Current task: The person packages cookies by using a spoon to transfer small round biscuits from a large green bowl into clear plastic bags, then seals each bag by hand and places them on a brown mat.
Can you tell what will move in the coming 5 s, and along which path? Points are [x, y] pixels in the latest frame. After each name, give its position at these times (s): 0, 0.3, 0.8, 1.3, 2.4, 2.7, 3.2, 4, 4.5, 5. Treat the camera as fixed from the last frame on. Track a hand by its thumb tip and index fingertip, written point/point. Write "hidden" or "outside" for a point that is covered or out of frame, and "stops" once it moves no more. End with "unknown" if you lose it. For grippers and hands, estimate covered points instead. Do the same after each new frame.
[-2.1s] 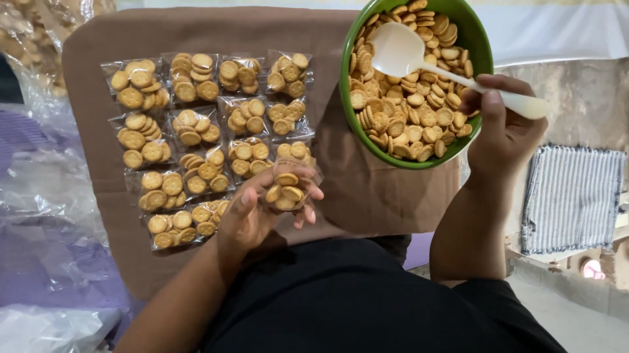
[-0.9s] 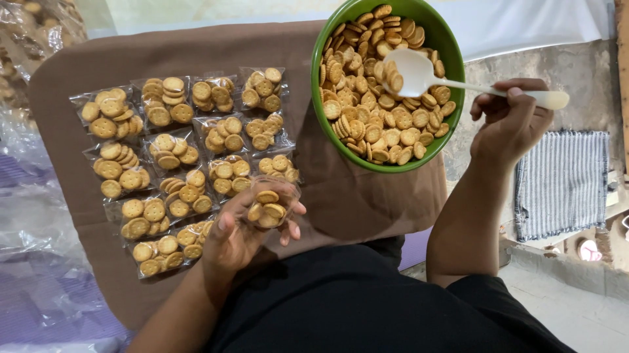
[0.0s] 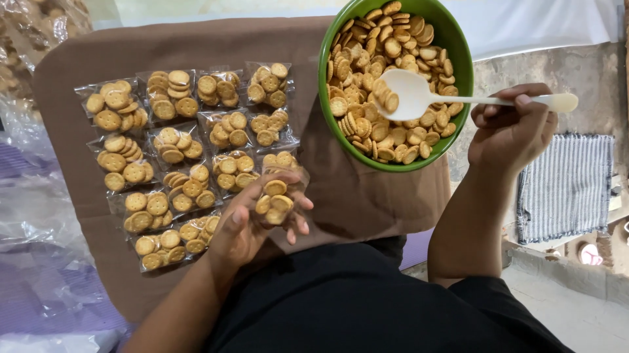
white plastic spoon: [462, 100] [421, 128] [388, 145] [374, 168] [401, 97] stops
clear plastic biscuit bag: [275, 200] [280, 200] [285, 201] [287, 199] [255, 205] [257, 202] [259, 190] [273, 176] [275, 182] [282, 185]
left hand: [243, 210]/[297, 181] [254, 212]/[304, 178] [262, 213]/[302, 171] [264, 213]/[302, 171] [263, 225]/[279, 179] [283, 219]/[280, 170] [275, 203]/[267, 152] [275, 186]/[271, 162] [277, 184]/[274, 161] [271, 175]/[275, 169]
right hand: [518, 100]/[509, 104] [490, 118]/[477, 124] [460, 131]/[447, 138] [446, 170]/[437, 170] [448, 152]/[460, 109] [396, 221]/[409, 221] [279, 209]/[280, 169] [306, 179]/[301, 159] [296, 169]/[284, 167] [291, 171]/[281, 170]

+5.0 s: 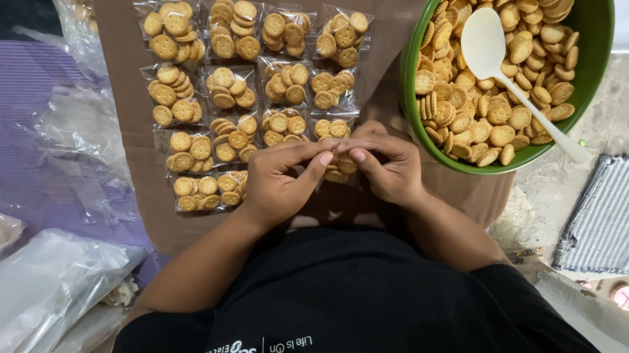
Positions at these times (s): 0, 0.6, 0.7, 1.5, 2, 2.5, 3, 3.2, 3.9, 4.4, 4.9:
clear plastic biscuit bag: [338, 165] [335, 161] [333, 160] [338, 177] [336, 172] [344, 164] [289, 177] [288, 184] [281, 174] [272, 177] [272, 177]
left hand: [331, 152]/[337, 147] [326, 146]/[328, 139] [322, 143]/[324, 140] [325, 154]/[329, 146] [312, 154]/[322, 147] [330, 179]/[331, 145] [290, 186]/[281, 173] [290, 193]/[283, 180] [294, 197]/[293, 174] [255, 213]/[230, 190] [100, 134]/[79, 110]
right hand: [351, 150]/[339, 146] [351, 147]/[338, 141] [357, 141]/[340, 137] [360, 153]/[351, 140] [361, 158]/[354, 156] [352, 168]/[354, 146] [327, 174]/[326, 134] [331, 160]/[330, 127] [336, 157]/[329, 135] [333, 162]/[329, 137] [331, 153]/[328, 132]

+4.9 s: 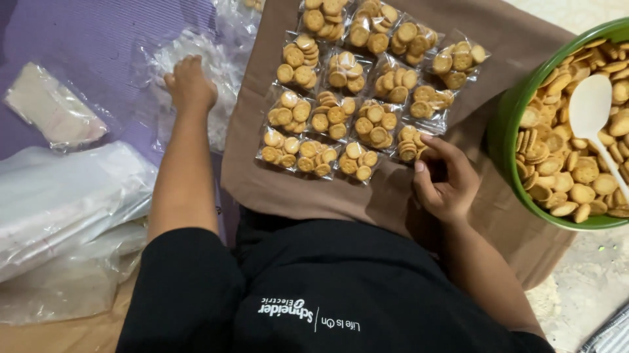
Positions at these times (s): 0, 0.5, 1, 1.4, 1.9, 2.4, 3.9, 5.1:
clear plastic biscuit bag: hidden [181, 69] [137, 45] [227, 82] [429, 151] [431, 151] [428, 152] [424, 154]
left hand: [204, 83]/[198, 58] [190, 67]/[194, 66] [124, 47]/[131, 46] [184, 58]/[201, 73] [422, 135]/[434, 153] [406, 142]/[385, 148] [441, 166]/[438, 155] [404, 124]/[425, 117]
right hand: [422, 159]/[429, 139] [420, 161]/[426, 143] [425, 162]/[430, 145] [425, 167]/[427, 149] [430, 181]/[429, 177] [452, 165]/[463, 161] [421, 171]/[425, 163] [425, 198]/[422, 155]

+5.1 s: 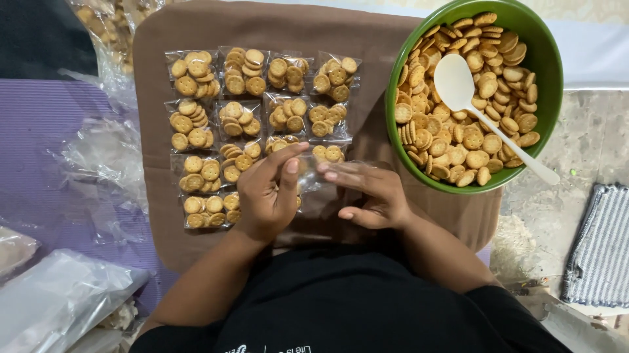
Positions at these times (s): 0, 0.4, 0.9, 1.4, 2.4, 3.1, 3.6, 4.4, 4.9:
white plastic spoon: [484, 120] [484, 120] [484, 120] [484, 120] [490, 121] [527, 114] [534, 94] [520, 84] [520, 92]
clear plastic biscuit bag: [319, 178] [315, 176] [337, 186] [331, 195] [340, 200] [346, 201] stops
left hand: [288, 160]/[308, 146] [288, 157]/[305, 146] [344, 200]/[337, 155] [338, 191]/[331, 161] [346, 204]/[334, 181] stops
right hand: [337, 217]/[322, 178] [344, 221]/[323, 181] [342, 222]/[330, 182] [338, 214]/[333, 193] [532, 158]/[556, 137] [566, 133]/[555, 125] [568, 120]/[557, 112] [545, 117]/[538, 106] [566, 108]/[551, 102]

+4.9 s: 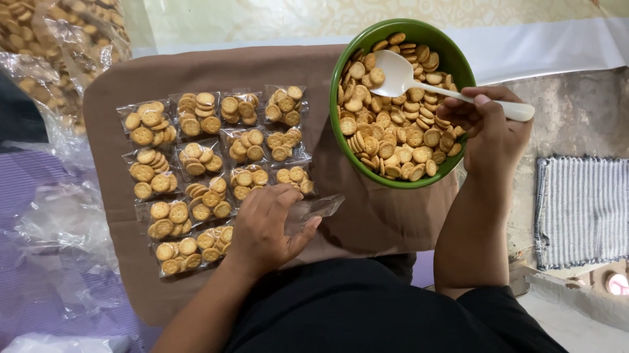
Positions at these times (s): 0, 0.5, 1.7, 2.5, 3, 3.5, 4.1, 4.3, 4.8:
white plastic spoon: [442, 91] [454, 95] [408, 166] [401, 184] [424, 166] [464, 105] [439, 105] [447, 104] [454, 131]
clear plastic biscuit bag: [313, 210] [299, 200] [299, 206] [297, 210] [303, 205] [304, 205] [304, 206] [303, 205] [302, 200]
left hand: [317, 220]/[300, 198] [308, 211]/[289, 194] [305, 213]/[289, 186] [304, 215]/[291, 190] stops
right hand: [479, 99]/[466, 96] [503, 103]/[490, 102] [453, 151]/[437, 156] [446, 183]/[436, 184] [493, 180]/[481, 184] [505, 114]/[495, 114] [480, 110]/[466, 106] [493, 108]/[482, 108] [509, 129]/[492, 132]

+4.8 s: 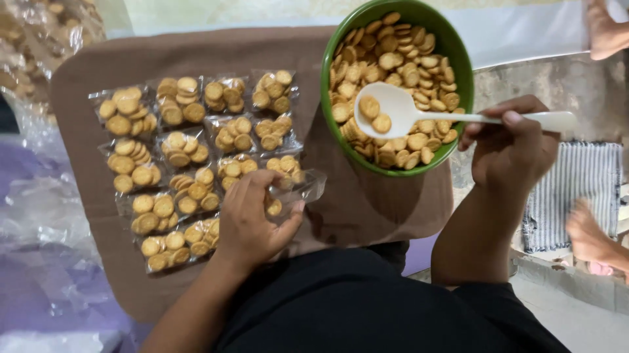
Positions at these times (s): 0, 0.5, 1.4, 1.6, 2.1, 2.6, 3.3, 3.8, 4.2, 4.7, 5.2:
white plastic spoon: [452, 117] [406, 156] [429, 155] [466, 123] [467, 85] [445, 89] [451, 119] [402, 159] [400, 175] [471, 95] [452, 88]
clear plastic biscuit bag: [294, 191] [288, 196] [283, 192] [283, 201] [280, 210] [286, 203] [284, 206] [282, 202] [285, 201] [287, 197] [293, 195]
left hand: [298, 203]/[282, 182] [296, 205]/[274, 178] [294, 203]/[275, 183] [292, 205]/[284, 202] [300, 228]/[287, 200] [312, 219]/[290, 197] [306, 217]/[288, 189] [306, 214]/[286, 185] [305, 215]/[284, 185] [283, 222]/[295, 175] [301, 214]/[299, 183]
right hand: [508, 114]/[491, 118] [455, 151]/[444, 150] [501, 171]/[484, 169] [540, 146]/[525, 141] [502, 108]/[499, 93] [484, 97]/[470, 90] [509, 124]/[495, 124] [459, 165]/[452, 166] [455, 191]/[439, 183] [511, 106]/[497, 104] [499, 94]/[484, 89]

